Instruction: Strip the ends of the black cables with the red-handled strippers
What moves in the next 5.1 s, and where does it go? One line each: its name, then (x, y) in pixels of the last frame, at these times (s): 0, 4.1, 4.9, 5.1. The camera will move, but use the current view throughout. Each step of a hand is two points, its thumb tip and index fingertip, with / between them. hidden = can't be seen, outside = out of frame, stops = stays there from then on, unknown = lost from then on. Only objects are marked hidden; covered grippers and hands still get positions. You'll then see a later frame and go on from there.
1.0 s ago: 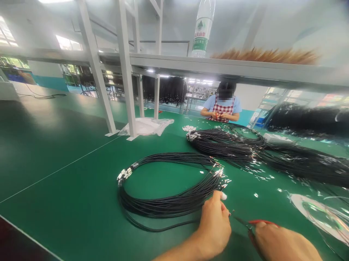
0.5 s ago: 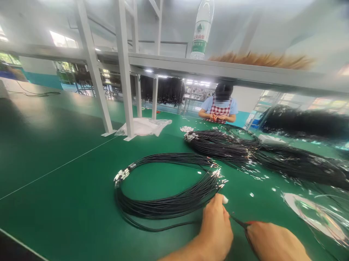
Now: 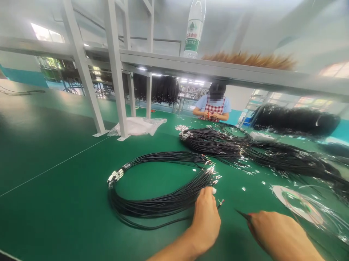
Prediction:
red-handled strippers: (246, 216) hidden (251, 196) (254, 189)
black cable: (155, 228) (165, 230) (210, 223) (210, 223)
left hand: (210, 200)/(217, 196) (251, 229)/(254, 232) (212, 187)/(218, 185) (222, 183)/(223, 185)

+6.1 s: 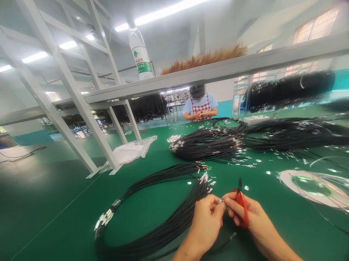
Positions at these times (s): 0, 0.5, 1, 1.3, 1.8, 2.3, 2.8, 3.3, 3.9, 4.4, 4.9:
red-handled strippers: (242, 204) (245, 203) (249, 201) (247, 203) (247, 202) (247, 203) (245, 204) (247, 207) (242, 203) (230, 216) (230, 215)
black cable: (185, 227) (176, 234) (181, 232) (183, 232) (180, 233) (178, 233) (177, 234) (180, 232) (183, 218) (177, 217) (179, 218)
left hand: (225, 203)/(226, 214) (234, 211)/(232, 224) (227, 204)/(226, 209) (225, 205)/(228, 215) (225, 204)/(226, 216) (225, 204)/(224, 209) (224, 201)/(224, 208) (223, 203)/(222, 211) (224, 198)/(222, 208) (214, 192)/(213, 198) (215, 196)/(217, 201)
right hand: (224, 197)/(224, 203) (227, 201)/(230, 211) (233, 193)/(229, 196) (229, 198)/(227, 202) (229, 198)/(226, 201) (227, 198)/(226, 201) (227, 202)/(226, 203) (226, 203)/(225, 202) (224, 198)/(223, 202) (216, 211)/(231, 228) (215, 211)/(231, 226)

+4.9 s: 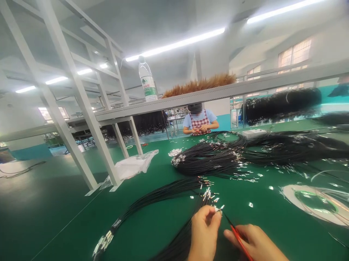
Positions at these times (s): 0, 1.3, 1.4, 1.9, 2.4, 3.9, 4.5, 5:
red-handled strippers: (238, 236) (243, 240) (243, 240) (248, 222) (238, 237) (261, 219) (249, 221) (248, 222)
black cable: (184, 239) (185, 240) (185, 241) (187, 244) (184, 251) (182, 246) (188, 243) (188, 246)
left hand: (220, 214)/(222, 219) (222, 215)/(223, 226) (219, 215)/(223, 225) (226, 213)/(226, 223) (225, 233)/(232, 241) (211, 216)/(217, 223) (225, 219)/(226, 222) (231, 222)/(228, 230)
right hand: (222, 231)/(240, 249) (226, 232)/(243, 250) (226, 231)/(242, 251) (234, 218)/(236, 224) (248, 242)/(243, 247) (244, 212)/(249, 224) (231, 214)/(230, 215) (230, 214)/(232, 222)

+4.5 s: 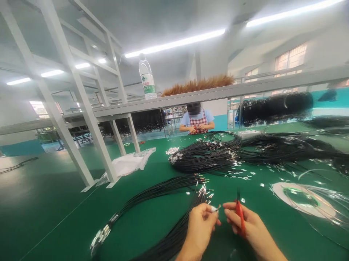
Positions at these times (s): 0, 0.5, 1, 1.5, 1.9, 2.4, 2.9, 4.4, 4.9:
red-handled strippers: (240, 213) (239, 214) (236, 217) (230, 222) (228, 225) (228, 223) (243, 221) (257, 209) (252, 214)
black cable: (183, 235) (183, 237) (182, 238) (174, 238) (174, 238) (179, 247) outside (217, 240) (217, 240)
left hand: (218, 212)/(219, 215) (223, 215)/(220, 222) (223, 215)/(220, 212) (219, 218)/(213, 204) (217, 216)/(213, 204) (218, 220)/(213, 209) (214, 220)/(211, 210) (196, 245)/outside unknown
right hand: (223, 207)/(222, 208) (223, 207)/(224, 215) (220, 210)/(218, 217) (214, 220)/(222, 226) (215, 222)/(224, 230) (218, 218)/(227, 227) (253, 229)/(253, 236) (241, 199)/(245, 212) (237, 202)/(243, 216)

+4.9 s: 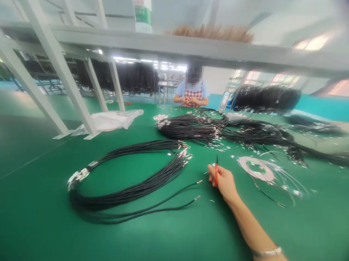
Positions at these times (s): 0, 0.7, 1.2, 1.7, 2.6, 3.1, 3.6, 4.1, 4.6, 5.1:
red-handled strippers: (216, 173) (213, 172) (214, 172) (215, 172) (216, 176) (219, 175) (217, 174) (217, 175) (216, 174) (210, 177)
black cable: hidden (152, 178) (156, 182) (155, 191) (148, 193) (149, 191) (149, 189) (153, 191) (151, 190) (149, 188)
right hand: (208, 164)/(209, 174) (205, 165)/(207, 175) (204, 163)/(201, 169) (201, 169)/(200, 174) (201, 171)/(199, 177) (204, 169)/(200, 171) (201, 171)/(198, 175) (203, 168)/(200, 175) (202, 168)/(203, 179) (197, 173)/(201, 183)

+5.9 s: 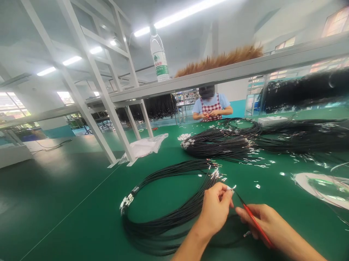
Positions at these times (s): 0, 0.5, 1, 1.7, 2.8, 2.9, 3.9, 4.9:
red-handled strippers: (251, 216) (251, 216) (252, 217) (254, 218) (253, 233) (255, 234) (278, 197) (245, 207)
black cable: (188, 215) (188, 215) (188, 216) (182, 216) (165, 255) (162, 255) (182, 222) (181, 221)
left hand: (233, 191)/(235, 197) (233, 193)/(236, 200) (232, 193)/(235, 203) (236, 191)/(235, 203) (241, 229)/(235, 234) (240, 231)/(234, 237) (231, 197)/(233, 197) (234, 198)/(226, 186)
right hand: (233, 207)/(246, 226) (232, 209)/(249, 226) (233, 208)/(247, 228) (235, 210)/(250, 225) (246, 235)/(255, 243) (247, 240)/(256, 247) (256, 189)/(260, 199) (229, 204)/(238, 220)

